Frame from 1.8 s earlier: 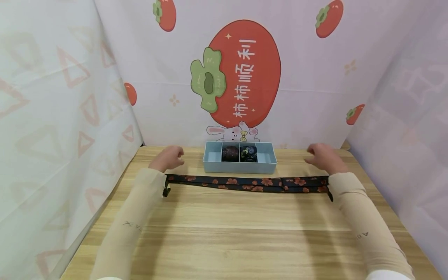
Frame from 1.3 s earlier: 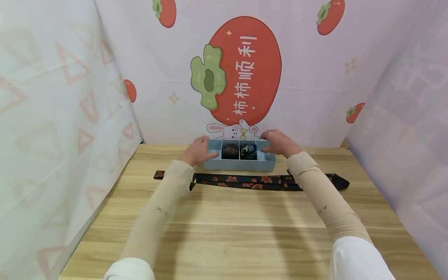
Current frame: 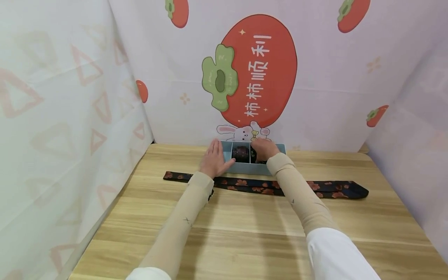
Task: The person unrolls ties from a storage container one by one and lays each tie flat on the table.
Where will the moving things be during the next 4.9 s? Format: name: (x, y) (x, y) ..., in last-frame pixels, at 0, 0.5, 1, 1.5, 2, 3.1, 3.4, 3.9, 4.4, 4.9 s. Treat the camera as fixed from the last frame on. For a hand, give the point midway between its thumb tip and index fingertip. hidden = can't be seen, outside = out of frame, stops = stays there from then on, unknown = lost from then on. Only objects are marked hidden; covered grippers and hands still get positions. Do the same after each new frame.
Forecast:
navy tie with blue and yellow flowers: (253, 155) (253, 155) (253, 156) (253, 156) (254, 155) (259, 148) (262, 144) (261, 154) (259, 179) (253, 204)
right hand: (255, 158) (254, 157) (255, 157) (255, 159) (255, 159) (258, 138) (264, 135) (260, 141) (265, 175) (260, 196)

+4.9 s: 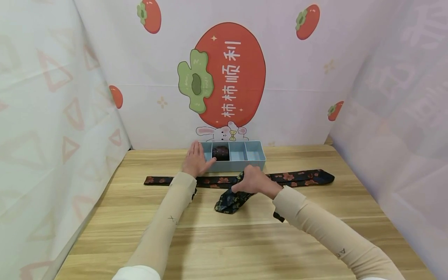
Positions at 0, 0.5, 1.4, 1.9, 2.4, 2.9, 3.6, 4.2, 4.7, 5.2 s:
navy tie with blue and yellow flowers: (234, 197) (231, 205) (234, 203) (234, 202) (240, 202) (232, 203) (234, 203) (241, 203) (247, 201) (252, 201)
right hand: (240, 188) (238, 198) (245, 197) (250, 198) (253, 194) (235, 199) (241, 202) (254, 198) (269, 194) (280, 192)

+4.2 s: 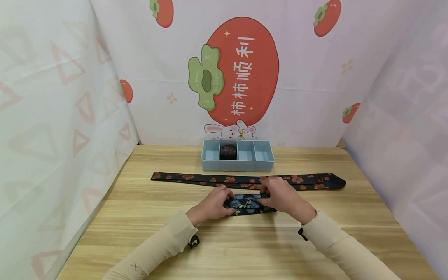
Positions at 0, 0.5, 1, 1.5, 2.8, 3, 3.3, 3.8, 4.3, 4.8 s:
navy tie with blue and yellow flowers: (248, 205) (254, 203) (260, 203) (253, 204) (256, 205) (258, 205) (261, 205) (253, 206) stops
left hand: (235, 205) (235, 205) (235, 205) (231, 206) (225, 206) (225, 206) (225, 206) (222, 206) (216, 207) (212, 208)
right hand: (262, 200) (278, 197) (289, 196) (273, 196) (290, 198) (297, 199) (305, 199) (288, 203) (291, 202) (299, 201)

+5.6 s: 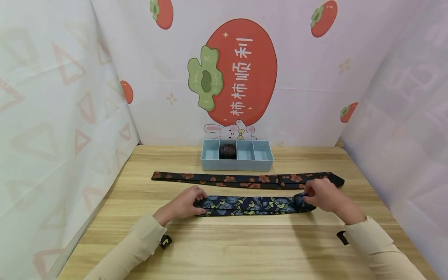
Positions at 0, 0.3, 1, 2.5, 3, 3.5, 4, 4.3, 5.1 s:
left hand: (206, 206) (206, 206) (204, 205) (193, 205) (192, 204) (191, 205) (185, 205) stops
right hand: (305, 200) (293, 203) (300, 202) (313, 197) (301, 202) (313, 199) (326, 199) (326, 200) (315, 202)

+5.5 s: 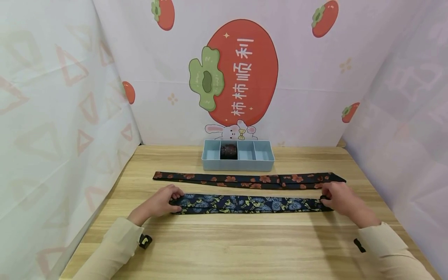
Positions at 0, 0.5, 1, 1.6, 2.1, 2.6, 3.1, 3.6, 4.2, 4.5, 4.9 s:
left hand: (182, 203) (182, 203) (179, 203) (177, 203) (177, 203) (174, 202) (171, 202) (168, 201) (169, 200) stops
right hand: (325, 201) (338, 200) (327, 201) (331, 202) (344, 197) (348, 198) (336, 202) (353, 199) (353, 199) (352, 197) (351, 195)

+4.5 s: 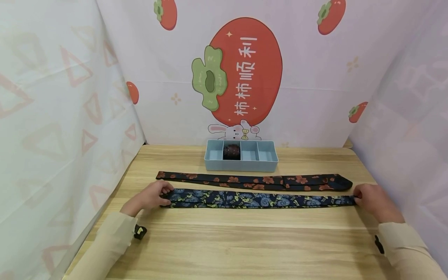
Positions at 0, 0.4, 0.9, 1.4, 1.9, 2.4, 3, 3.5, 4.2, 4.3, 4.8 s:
left hand: (171, 198) (171, 197) (181, 176) (204, 152) (218, 147) (219, 149) unknown
right hand: (358, 200) (357, 198) (332, 176) (281, 155) (243, 149) (231, 150) (230, 153) stops

